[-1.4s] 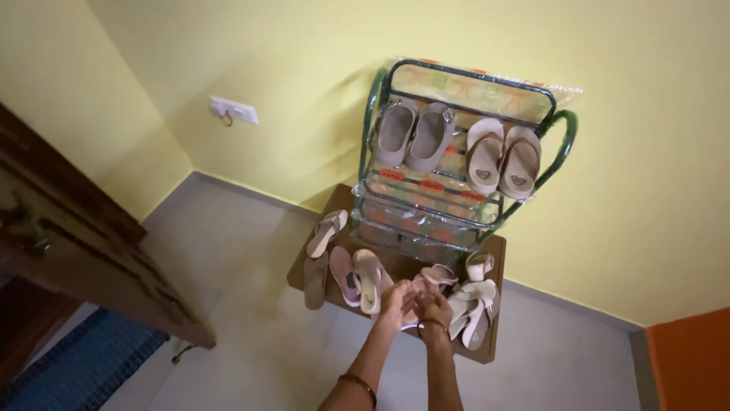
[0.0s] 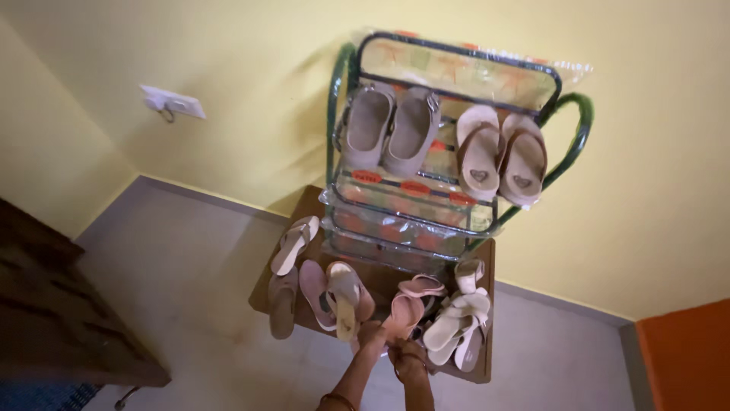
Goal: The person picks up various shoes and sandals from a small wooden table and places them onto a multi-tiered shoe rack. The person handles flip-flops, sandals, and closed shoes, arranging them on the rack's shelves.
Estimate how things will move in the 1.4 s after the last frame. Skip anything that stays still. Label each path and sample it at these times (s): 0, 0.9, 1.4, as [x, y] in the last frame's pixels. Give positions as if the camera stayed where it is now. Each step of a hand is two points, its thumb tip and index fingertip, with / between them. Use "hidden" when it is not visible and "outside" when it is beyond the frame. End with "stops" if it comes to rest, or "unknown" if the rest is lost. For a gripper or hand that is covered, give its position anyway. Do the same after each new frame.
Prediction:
pink flip-flop: [401, 317] [398, 289] [399, 269]
left hand: [385, 320]/[388, 321] [378, 311]/[385, 304] [377, 308]/[386, 298]
right hand: [390, 344]/[390, 343] [389, 313]/[388, 302] [394, 304]/[394, 287]

